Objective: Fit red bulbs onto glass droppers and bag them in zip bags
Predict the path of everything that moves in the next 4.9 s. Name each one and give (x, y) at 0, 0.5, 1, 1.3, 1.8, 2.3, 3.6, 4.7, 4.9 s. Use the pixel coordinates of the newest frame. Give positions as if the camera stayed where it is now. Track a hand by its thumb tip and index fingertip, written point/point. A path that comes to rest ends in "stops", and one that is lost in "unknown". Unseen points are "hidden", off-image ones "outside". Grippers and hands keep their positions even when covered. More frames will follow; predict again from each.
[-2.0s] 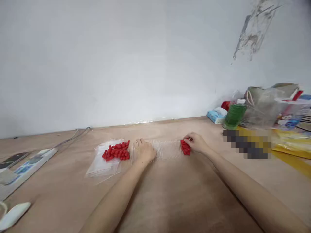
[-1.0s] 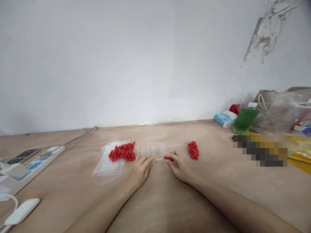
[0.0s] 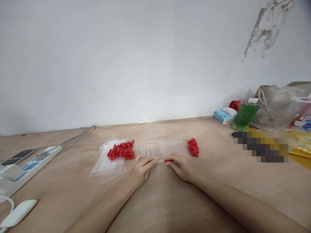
red rubber bulb: (168, 161) (169, 163) (167, 162) (193, 125) (194, 140) stops
clear glass dropper tube: (159, 161) (160, 164) (159, 162) (181, 136) hidden hidden hidden hidden hidden
red rubber bulb: hidden hidden hidden hidden hidden hidden (183, 135) (170, 161) (171, 162)
clear glass dropper tube: hidden hidden hidden hidden hidden hidden (160, 138) (162, 161) (162, 162)
left hand: (150, 164)/(158, 160) (151, 165)/(160, 162) (156, 166)/(161, 161) (152, 161)/(152, 150) (153, 163)/(155, 158) (153, 163)/(155, 160) (158, 143)/(157, 144) (154, 163)/(160, 161) (154, 164)/(160, 161)
right hand: (168, 162)/(164, 162) (167, 165)/(164, 165) (166, 163)/(161, 164) (189, 127)/(189, 124) (195, 137)/(194, 136) (193, 137)/(191, 136) (184, 137)/(181, 132) (169, 163)/(166, 164) (169, 164)/(166, 165)

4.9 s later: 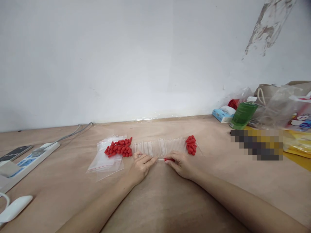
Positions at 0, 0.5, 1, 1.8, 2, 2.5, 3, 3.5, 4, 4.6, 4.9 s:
red rubber bulb: (169, 159) (169, 162) (167, 163) (200, 129) (195, 134) hidden hidden hidden (196, 138) stops
clear glass dropper tube: (159, 159) (159, 162) (158, 163) (202, 139) (200, 144) (200, 148) stops
red rubber bulb: hidden hidden hidden hidden hidden hidden hidden (189, 138) (170, 149) (167, 160) (168, 162)
clear glass dropper tube: hidden hidden hidden hidden hidden hidden hidden hidden (153, 154) (158, 160) (159, 161)
left hand: (152, 161)/(158, 159) (154, 163)/(159, 161) (157, 165)/(161, 162) (153, 164)/(156, 156) (153, 164)/(155, 156) (151, 158)/(151, 154) (165, 143)/(159, 144) (164, 143)/(159, 144) (149, 156)/(149, 158) (152, 161)/(155, 161) (151, 162)/(156, 162)
right hand: (166, 161)/(164, 162) (166, 163)/(163, 163) (165, 165)/(161, 164) (199, 130)/(197, 129) (195, 136)/(193, 133) (193, 137)/(192, 137) (191, 140)/(190, 141) (192, 137)/(192, 139) (171, 152)/(170, 147) (167, 163)/(162, 160) (167, 164)/(163, 163)

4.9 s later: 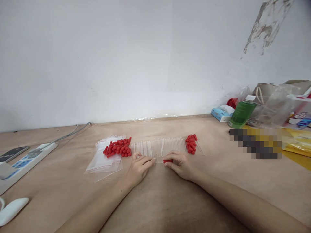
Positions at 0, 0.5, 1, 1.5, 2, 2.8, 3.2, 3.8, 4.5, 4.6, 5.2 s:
red rubber bulb: (168, 161) (168, 162) (166, 161) (205, 122) (194, 135) stops
clear glass dropper tube: (158, 161) (159, 163) (159, 162) (202, 133) hidden hidden hidden hidden hidden hidden hidden
red rubber bulb: hidden hidden hidden hidden hidden hidden (193, 135) (189, 131) (164, 157) (164, 158) (166, 163)
clear glass dropper tube: hidden hidden hidden hidden hidden hidden hidden (151, 157) (155, 159) (155, 159) (157, 163)
left hand: (150, 162)/(156, 162) (153, 164)/(157, 164) (156, 165)/(159, 164) (153, 162)/(156, 158) (154, 162)/(156, 160) (166, 142)/(159, 143) (163, 140)/(161, 143) (148, 159)/(150, 157) (150, 161)/(153, 159) (151, 161)/(154, 159) (152, 164)/(157, 163)
right hand: (167, 164)/(162, 162) (166, 165)/(163, 164) (164, 163)/(159, 164) (201, 119)/(202, 115) (193, 133)/(193, 133) (195, 132)/(197, 133) (189, 135)/(188, 135) (190, 129)/(191, 130) (164, 159)/(159, 158) (164, 160)/(158, 158) (164, 165)/(160, 165)

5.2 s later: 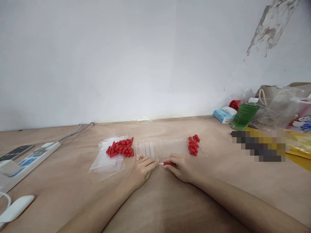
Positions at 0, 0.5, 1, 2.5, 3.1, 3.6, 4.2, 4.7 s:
red rubber bulb: (168, 164) (167, 164) (189, 128) hidden hidden hidden hidden hidden
clear glass dropper tube: (159, 164) (159, 164) (178, 140) hidden hidden hidden hidden hidden
red rubber bulb: hidden hidden hidden (194, 137) (200, 132) (188, 143) (170, 158) (171, 162)
clear glass dropper tube: hidden hidden hidden hidden hidden (156, 147) (160, 159) (162, 162)
left hand: (154, 165)/(160, 163) (156, 165)/(161, 164) (151, 162)/(150, 151) (150, 157)/(150, 157) (155, 146)/(150, 147) (156, 146)/(153, 147) (156, 160)/(156, 160) (156, 163)/(160, 162)
right hand: (166, 166)/(163, 166) (164, 167)/(161, 166) (187, 129)/(184, 127) (189, 138)/(189, 139) (196, 130)/(196, 130) unknown

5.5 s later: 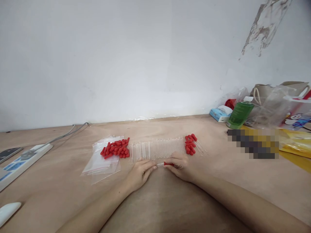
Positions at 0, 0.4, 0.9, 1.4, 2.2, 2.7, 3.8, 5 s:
red rubber bulb: (168, 164) (169, 165) (167, 166) (193, 121) (193, 136) hidden hidden hidden
clear glass dropper tube: (159, 165) (159, 166) (159, 167) (188, 136) (199, 147) hidden hidden hidden
red rubber bulb: hidden hidden hidden hidden hidden (188, 136) (181, 133) (167, 159)
left hand: (155, 166)/(159, 168) (157, 167)/(158, 170) (157, 168)/(158, 171) (155, 168)/(158, 158) (156, 168)/(160, 165) (155, 167)/(159, 167) (149, 145)/(143, 146) (150, 161)/(156, 159)
right hand: (167, 165)/(163, 165) (166, 167)/(164, 166) (164, 169)/(163, 169) (190, 125)/(189, 118) (194, 135)/(198, 137) (187, 139)/(188, 142) (180, 137)/(177, 135) (166, 161)/(163, 160)

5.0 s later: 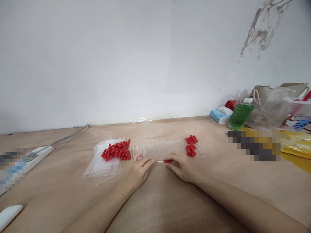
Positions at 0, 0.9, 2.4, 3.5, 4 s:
red rubber bulb: (168, 161) (169, 166) (193, 138) hidden hidden
clear glass dropper tube: (159, 162) (160, 166) (201, 148) hidden hidden
left hand: (151, 164)/(158, 161) (152, 168)/(160, 165) (157, 169)/(160, 169) (148, 159)/(147, 158) (147, 148)/(143, 148)
right hand: (167, 163)/(164, 163) (168, 169)/(164, 167) (193, 135)/(195, 134) (190, 137)/(189, 139) (192, 139)/(192, 143)

